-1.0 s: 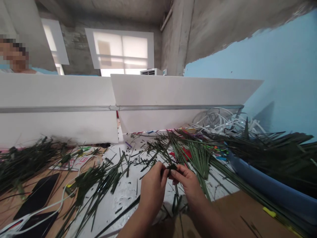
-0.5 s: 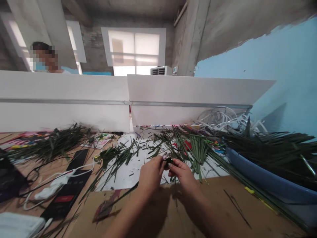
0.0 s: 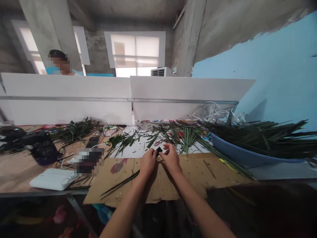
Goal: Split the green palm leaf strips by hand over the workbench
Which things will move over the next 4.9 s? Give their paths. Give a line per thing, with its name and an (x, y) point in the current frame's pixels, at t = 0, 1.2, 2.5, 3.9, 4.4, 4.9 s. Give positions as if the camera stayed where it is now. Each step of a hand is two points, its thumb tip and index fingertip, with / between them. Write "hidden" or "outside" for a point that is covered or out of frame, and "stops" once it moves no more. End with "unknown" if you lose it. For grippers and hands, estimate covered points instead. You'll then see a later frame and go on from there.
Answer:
folded green palm leaf strip: (159, 151) (155, 155) (155, 156) (157, 158) (156, 159) (154, 161)
right hand: (161, 152)/(162, 148) (158, 157)/(154, 152) (159, 156)/(158, 155) (160, 154)/(159, 156) (160, 153)/(159, 157) (159, 156)/(156, 155)

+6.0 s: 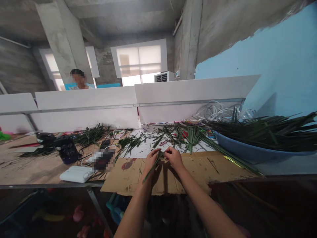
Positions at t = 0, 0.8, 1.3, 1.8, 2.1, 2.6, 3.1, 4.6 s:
folded green palm leaf strip: (159, 157) (163, 150) (159, 150) (159, 150) (154, 150) (157, 149) (158, 149) (156, 151)
left hand: (160, 153)/(161, 150) (161, 153)/(160, 154) (160, 152)/(158, 154) (160, 153)/(156, 154) (156, 152)/(153, 154) (159, 153)/(156, 153) stops
right hand: (163, 153)/(165, 154) (162, 151)/(164, 152) (161, 153)/(162, 154) (162, 153)/(162, 151) (160, 158)/(158, 155) (160, 154)/(162, 155) (160, 153)/(162, 151) (162, 152)/(160, 148)

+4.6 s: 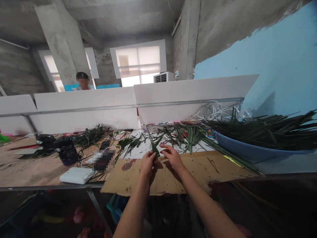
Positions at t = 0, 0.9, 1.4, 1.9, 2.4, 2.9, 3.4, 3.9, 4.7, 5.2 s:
folded green palm leaf strip: (156, 151) (155, 150) (156, 151) (157, 149) (160, 151) (162, 152) (163, 153) (164, 155) (162, 155) (162, 153)
left hand: (159, 153)/(157, 154) (157, 153)/(154, 154) (156, 152)/(156, 152) (158, 152)/(157, 154) (161, 154)/(160, 156) (164, 157)/(161, 158) (163, 159)/(161, 158) (164, 160)/(163, 157) (163, 156)/(161, 158) (163, 156)/(160, 159)
right hand: (162, 153)/(160, 148) (159, 157)/(157, 155) (159, 155)/(158, 155) (160, 153)/(162, 155) (161, 151)/(160, 153) (162, 151)/(163, 151) (162, 151)/(165, 151) (163, 151)/(165, 151) (163, 150)/(164, 151) (162, 152)/(165, 154)

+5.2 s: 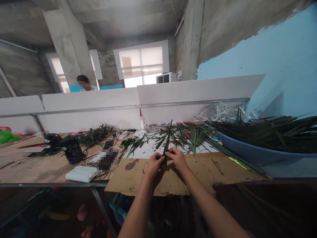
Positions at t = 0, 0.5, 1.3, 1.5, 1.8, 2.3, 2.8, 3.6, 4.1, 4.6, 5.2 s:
folded green palm leaf strip: (165, 153) (164, 154) (158, 151) (158, 152) (158, 153) (158, 152) (160, 150) (164, 152) (164, 153) stops
left hand: (166, 157)/(163, 159) (164, 155)/(161, 158) (159, 153)/(156, 154) (159, 153)/(156, 153) (158, 154)/(155, 152) (159, 155)/(157, 152) (163, 155)/(162, 153) (166, 157)/(164, 158) (166, 157)/(162, 156) (167, 160)/(164, 160) (167, 158)/(165, 157)
right hand: (165, 152)/(168, 155) (165, 151)/(168, 153) (163, 160)/(158, 155) (163, 159)/(159, 155) (161, 158)/(159, 155) (161, 156)/(161, 157) (163, 154)/(165, 154) (165, 153)/(165, 153) (165, 153)/(167, 154) (167, 152)/(168, 151) (166, 152)/(167, 151)

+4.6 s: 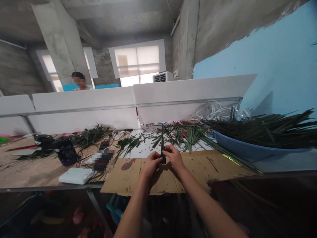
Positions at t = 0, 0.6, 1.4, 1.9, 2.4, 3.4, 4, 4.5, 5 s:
folded green palm leaf strip: (163, 154) (163, 154) (158, 152) (159, 152) (154, 150) (155, 152) (158, 152) (160, 153) (162, 153)
left hand: (164, 159)/(161, 159) (163, 157)/(161, 156) (160, 155)/(156, 155) (160, 154)/(158, 153) (156, 154)/(153, 154) (156, 153)/(153, 153) (159, 154)/(158, 154) stops
right hand: (163, 151)/(165, 150) (162, 151)/(164, 150) (159, 155)/(160, 154) (160, 155)/(163, 155) (159, 159)/(156, 154) (158, 156)/(159, 156) (160, 154)/(160, 150) (160, 153)/(163, 153) (161, 153)/(164, 154)

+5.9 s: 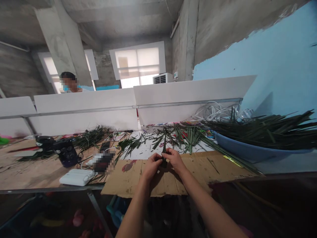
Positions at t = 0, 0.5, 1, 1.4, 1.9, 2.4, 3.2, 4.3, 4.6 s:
folded green palm leaf strip: (164, 157) (164, 159) (164, 159) (163, 159) (164, 159) (165, 158) (162, 155) (156, 153) (158, 153)
left hand: (164, 161)/(162, 160) (164, 160)/(161, 160) (163, 161)/(162, 156) (163, 160)/(162, 158) (164, 160)/(162, 158) (165, 160)/(164, 157) (163, 158)/(160, 158) (156, 154)/(154, 153) (156, 153)/(157, 154)
right hand: (162, 154)/(163, 154) (163, 153)/(164, 152) (163, 152)/(163, 150) (163, 153)/(165, 153) (164, 152)/(165, 152) (165, 149)/(169, 151) (163, 154)/(165, 155) (159, 157)/(157, 156) (160, 155)/(160, 156)

